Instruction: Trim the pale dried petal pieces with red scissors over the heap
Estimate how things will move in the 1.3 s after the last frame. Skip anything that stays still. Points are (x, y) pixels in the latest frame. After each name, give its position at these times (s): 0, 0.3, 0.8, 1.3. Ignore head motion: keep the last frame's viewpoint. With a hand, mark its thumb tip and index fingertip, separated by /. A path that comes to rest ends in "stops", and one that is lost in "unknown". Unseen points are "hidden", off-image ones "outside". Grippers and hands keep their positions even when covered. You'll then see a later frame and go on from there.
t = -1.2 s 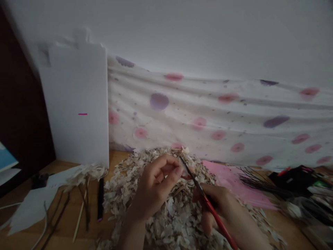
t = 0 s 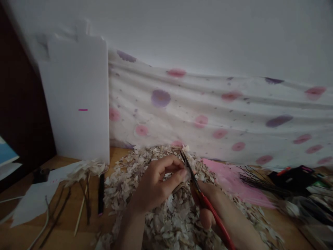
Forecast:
red-handled scissors: (201, 195) (211, 189) (222, 178) (214, 182)
small pale dried petal: (187, 174) (187, 168) (194, 170) (190, 165)
left hand: (186, 171)/(186, 175) (186, 167)/(184, 171) (191, 167)/(192, 169) (188, 161)/(190, 167)
right hand: (184, 198)/(191, 206) (196, 195)/(206, 203) (200, 174)/(192, 177) (212, 202)/(187, 173)

